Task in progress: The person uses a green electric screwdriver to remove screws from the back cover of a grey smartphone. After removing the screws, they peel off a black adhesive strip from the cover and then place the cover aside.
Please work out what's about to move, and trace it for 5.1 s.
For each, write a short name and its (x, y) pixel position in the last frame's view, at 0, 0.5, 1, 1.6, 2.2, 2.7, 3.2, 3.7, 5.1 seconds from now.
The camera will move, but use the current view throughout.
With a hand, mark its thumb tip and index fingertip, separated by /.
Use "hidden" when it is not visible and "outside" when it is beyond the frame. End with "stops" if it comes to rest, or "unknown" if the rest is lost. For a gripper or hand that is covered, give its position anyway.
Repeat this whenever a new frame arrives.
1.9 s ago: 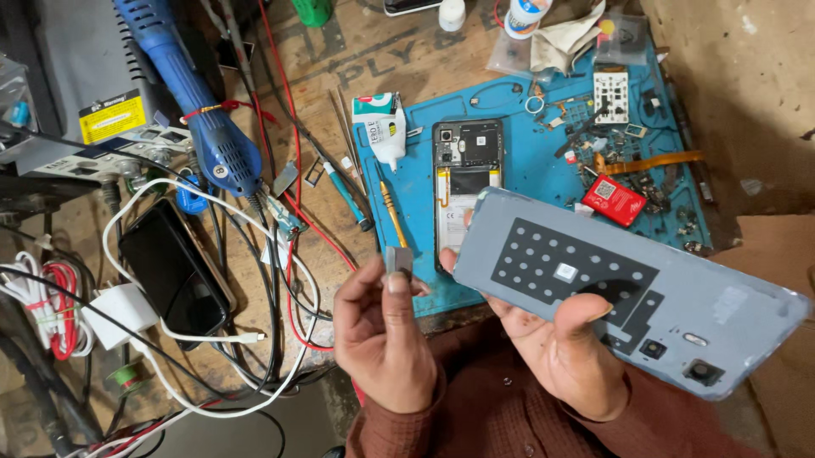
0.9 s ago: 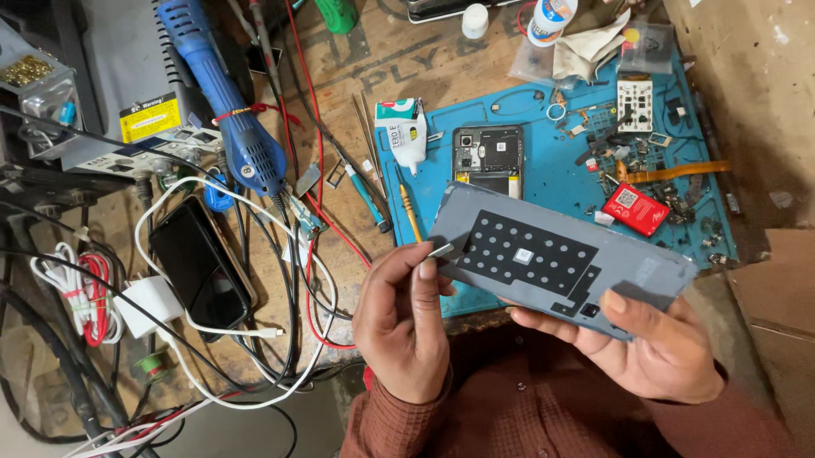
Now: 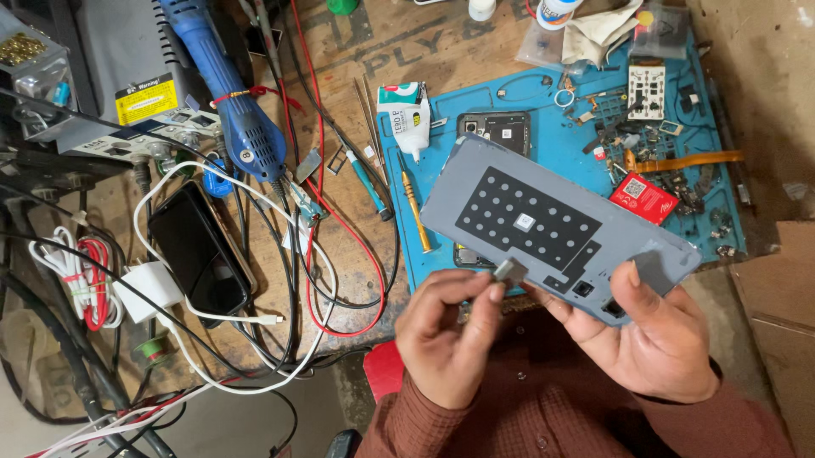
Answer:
grey smartphone back cover: (555, 230) (556, 225) (547, 215) (554, 221) (537, 270) (530, 272) (525, 276) (524, 279) (513, 304)
small metal razor blade: (507, 272) (546, 298) (561, 309) (505, 284) (503, 226) (507, 229) (504, 235) (530, 255) (436, 226)
left hand: (495, 292)/(485, 282) (535, 317)/(521, 310) (550, 330)/(537, 320) (499, 300)/(484, 285) (495, 242)/(478, 229) (503, 249)/(490, 229) (506, 262)/(493, 239) (523, 278)/(514, 256) (428, 244)/(414, 227)
right hand: (634, 266)/(567, 218) (644, 273)/(565, 231) (636, 273)/(562, 245) (652, 274)/(565, 222) (585, 327)/(545, 249) (583, 353)/(526, 245) (587, 358)/(526, 254) (581, 358)/(527, 253) (576, 370)/(510, 273)

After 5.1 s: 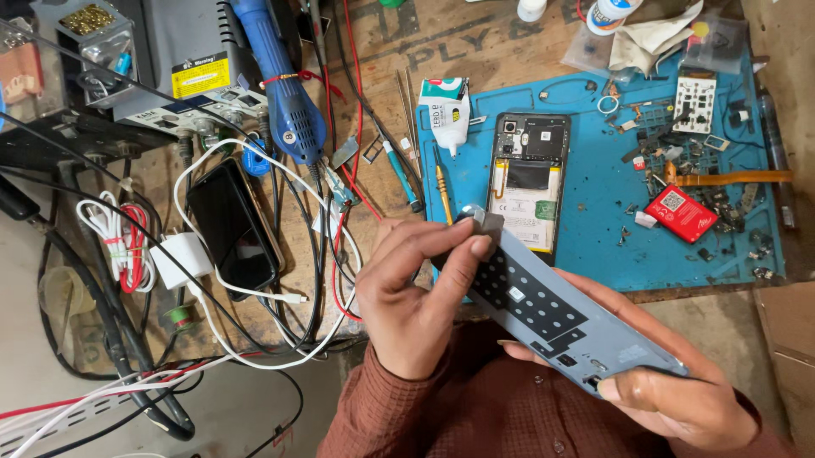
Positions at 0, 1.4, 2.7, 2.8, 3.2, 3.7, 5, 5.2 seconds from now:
grey smartphone back cover: (554, 309) (551, 293) (550, 284) (542, 286) (550, 296) (533, 290) (519, 298) (517, 298)
small metal razor blade: (485, 224) (487, 221) (537, 298) (533, 299) (535, 298) (549, 306) (616, 335) (613, 335)
left hand: (475, 241)/(463, 223) (489, 240)/(479, 224) (508, 321)/(521, 276) (505, 317)/(517, 278) (508, 309)/(519, 277) (534, 315)/(531, 297) (586, 348)/(607, 330) (588, 350)/(601, 334)
right hand: (618, 381)/(551, 278) (607, 365)/(545, 260) (618, 287)/(582, 262) (613, 292)/(578, 265) (641, 303)/(595, 286) (619, 322)/(574, 267) (610, 395)/(578, 284) (607, 390)/(579, 285)

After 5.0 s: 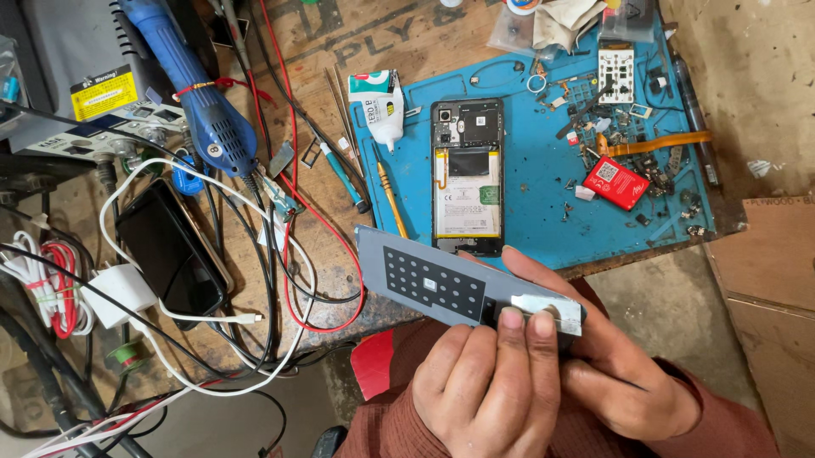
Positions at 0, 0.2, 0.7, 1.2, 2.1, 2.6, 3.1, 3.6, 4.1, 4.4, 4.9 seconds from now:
grey smartphone back cover: (465, 288) (463, 288) (460, 289) (473, 291) (520, 315) (522, 322) (534, 304) (530, 319) (536, 319) (534, 322) (566, 377)
small metal razor blade: (548, 313) (546, 313) (499, 282) (501, 280) (503, 303) (482, 298) (500, 285) (510, 255) (517, 271) (463, 280) (498, 308)
left hand: (523, 330)/(538, 309) (526, 331)/(533, 315) (483, 310)/(488, 289) (494, 311)/(476, 283) (490, 314)/(476, 306) (469, 314)/(457, 302) (489, 304)/(464, 292) (506, 281)/(484, 264) (509, 291)/(485, 277) (467, 293)/(436, 277) (480, 341)/(493, 311)
right hand: (560, 369)/(519, 266) (556, 365)/(519, 266) (555, 369)/(512, 277) (558, 358)/(518, 254) (586, 272)/(569, 273) (603, 302)/(563, 257) (589, 310)/(569, 256) (594, 322)/(554, 270) (586, 324)/(547, 270) (600, 310)/(551, 260) (574, 343)/(551, 301)

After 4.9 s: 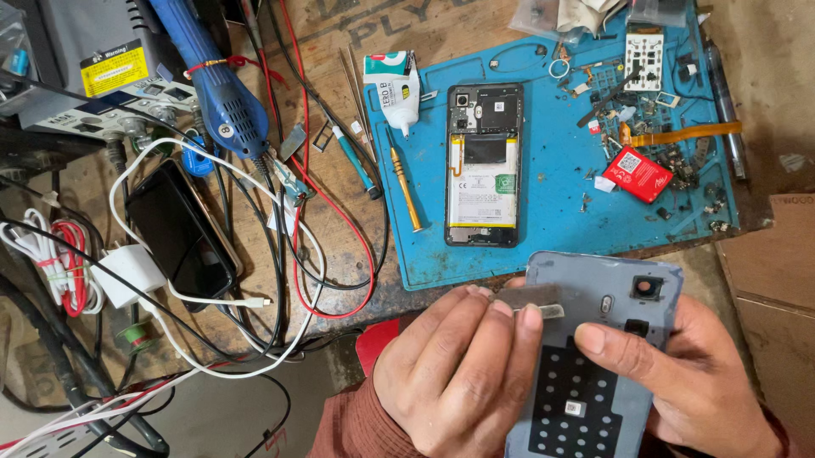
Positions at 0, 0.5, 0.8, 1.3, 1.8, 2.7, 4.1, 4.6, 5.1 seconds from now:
grey smartphone back cover: (588, 375) (600, 389) (605, 391) (608, 392) (610, 394) (606, 392) (592, 363) (599, 372) (604, 377)
small metal razor blade: (531, 303) (519, 304) (522, 308) (528, 323) (527, 322) (478, 279) (387, 212) stops
left hand: (509, 336)/(528, 307) (498, 337)/(518, 313) (505, 341)/(522, 316) (507, 332)/(532, 322) (505, 327)/(526, 321) (468, 302)/(476, 296) (507, 302)/(507, 285) (491, 293)/(484, 289) (515, 300)/(519, 292)
right hand: (599, 341)/(575, 297) (606, 345)/(578, 299) (607, 350)/(577, 282) (612, 353)/(571, 278) (609, 356)/(563, 281) (612, 359)/(569, 286) (584, 353)/(567, 279) (598, 345)/(576, 270) (603, 345)/(585, 272)

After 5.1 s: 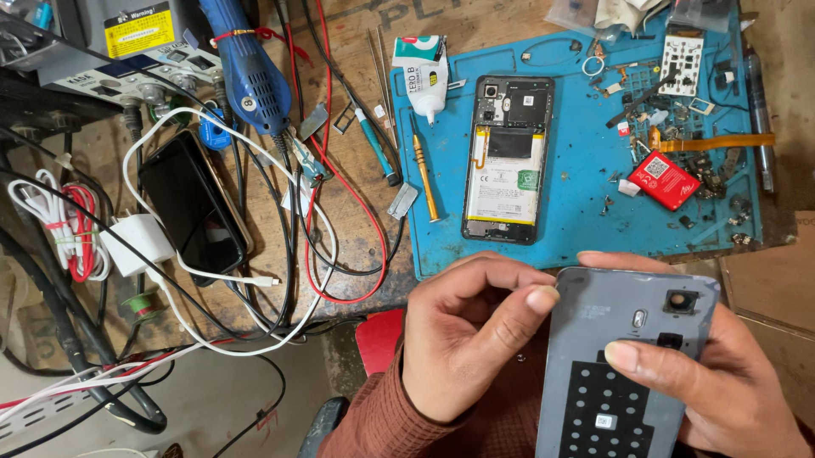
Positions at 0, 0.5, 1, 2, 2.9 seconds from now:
grey smartphone back cover: (620, 384) (613, 368) (720, 313) (339, 241) hidden
left hand: (541, 299)/(545, 290) (541, 317)/(540, 319) (631, 437)/(583, 314) (299, 323)/(368, 258) outside/(648, 349)
right hand: (623, 351)/(607, 276) (616, 347)/(611, 291) (729, 245)/(688, 250) (597, 343)/(597, 291) (594, 294)/(590, 278)

